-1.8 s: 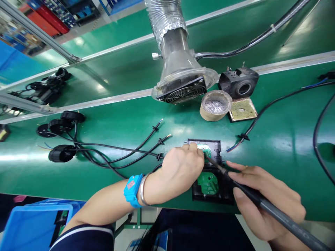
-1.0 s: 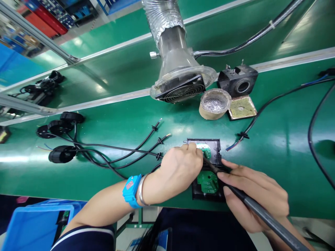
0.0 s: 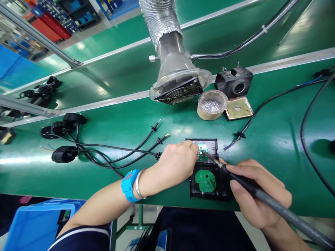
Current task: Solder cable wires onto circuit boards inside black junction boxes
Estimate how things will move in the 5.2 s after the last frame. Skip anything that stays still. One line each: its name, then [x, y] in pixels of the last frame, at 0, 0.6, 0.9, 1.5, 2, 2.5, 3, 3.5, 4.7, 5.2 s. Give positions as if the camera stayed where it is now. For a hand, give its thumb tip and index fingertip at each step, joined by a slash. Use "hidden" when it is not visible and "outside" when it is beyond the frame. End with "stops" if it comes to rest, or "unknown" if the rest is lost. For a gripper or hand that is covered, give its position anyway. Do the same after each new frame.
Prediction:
soldering iron: [255, 191] [256, 189] [251, 185] [251, 180] [250, 181] [256, 181] [254, 174] [255, 172] [233, 178] [245, 187]
black cable with round housing: [113, 169] [113, 170] [114, 170] [115, 170] [115, 171] [116, 170] [116, 169] [116, 169] [114, 185] [114, 185]
black cable with round housing: [123, 158] [123, 158] [123, 158] [123, 158] [123, 158] [123, 158] [123, 158] [123, 158] [120, 160] [61, 158]
left hand: [194, 155]/[192, 156] [196, 156]/[193, 157] [196, 156]/[193, 156] [194, 155]/[193, 157] [194, 155]/[193, 157] [194, 156]/[193, 158] [194, 156]/[193, 158] [195, 155]/[193, 158] [155, 135]/[151, 125] [66, 124]/[83, 126]
right hand: [235, 181]/[231, 170] [235, 182]/[228, 172] [231, 180]/[222, 172] [231, 175]/[222, 170] [231, 176]/[221, 170] [237, 175]/[223, 170] [239, 170]/[222, 173] [239, 165]/[223, 173] [216, 169]/[213, 156] unknown

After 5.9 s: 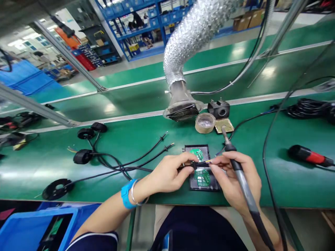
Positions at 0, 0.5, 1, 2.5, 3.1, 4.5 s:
soldering iron: [240, 174] [239, 173] [231, 180] [235, 193] [239, 211] [236, 217]
black cable with round housing: [131, 169] [129, 173] [137, 174] [141, 185] stops
left hand: [191, 169]/[198, 161] [209, 170]/[208, 165] [203, 162]/[202, 166] [194, 179]/[194, 182] [193, 181]/[194, 185] [193, 181]/[193, 185]
right hand: [213, 169]/[223, 155] [213, 168]/[224, 156] [205, 170]/[220, 164] [223, 184]/[219, 172] [228, 205]/[219, 193] [226, 206]/[219, 198]

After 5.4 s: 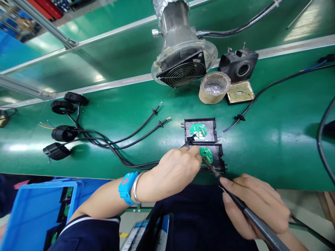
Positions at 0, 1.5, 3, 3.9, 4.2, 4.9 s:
soldering iron: [245, 210] [253, 206] [253, 205] [269, 210] [264, 188] [238, 182]
right hand: [230, 190]/[224, 184] [237, 195]/[230, 184] [236, 192]/[229, 181] [253, 196]/[243, 189] [240, 174]/[242, 160] [217, 172]/[217, 161]

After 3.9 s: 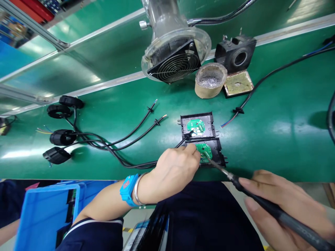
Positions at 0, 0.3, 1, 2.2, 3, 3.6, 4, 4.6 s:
soldering iron: [270, 206] [264, 184] [237, 178] hidden [251, 176] [252, 174] [263, 173] [262, 190]
black cable with round housing: [129, 167] [129, 168] [131, 169] [128, 161] [129, 159] [130, 157] [128, 158] [125, 162]
left hand: [193, 158]/[189, 163] [194, 158]/[190, 163] [195, 155]/[191, 157] [194, 153]/[190, 157] stops
right hand: [253, 192]/[242, 185] [239, 169]/[240, 156] [216, 168]/[215, 158] unknown

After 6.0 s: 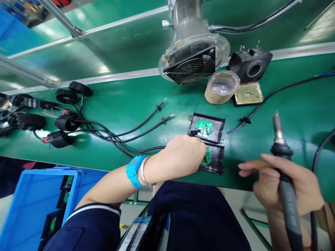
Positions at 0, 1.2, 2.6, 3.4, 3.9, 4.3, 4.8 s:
soldering iron: hidden [299, 173] [248, 142] [250, 140] [275, 146] [271, 144] [269, 145]
black cable with round housing: [131, 155] [157, 153] stops
black power cord with strain relief: [285, 87] outside [291, 130] [291, 139] [294, 136] [293, 134] [292, 134]
black junction box with green board: [207, 128] hidden [212, 136] [215, 130] stops
left hand: [196, 155]/[193, 158] [256, 131]/[251, 129] [212, 136]/[210, 139] [207, 125]/[209, 128] [209, 126]/[210, 128] stops

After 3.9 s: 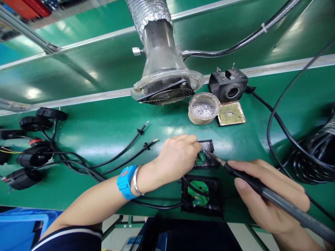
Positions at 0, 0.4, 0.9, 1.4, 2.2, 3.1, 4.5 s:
soldering iron: [262, 190] [258, 185] [256, 187] [250, 200] [235, 183] [236, 181] [250, 205]
black power cord with strain relief: [280, 168] [279, 166] [277, 167] [271, 170] [274, 175] [277, 177] [275, 174]
right hand: [240, 180]/[233, 165] [237, 178]/[228, 164] [237, 178]/[227, 164] [232, 185]/[221, 174] [219, 167]/[214, 160] [220, 167]/[216, 159] [231, 187]/[221, 175]

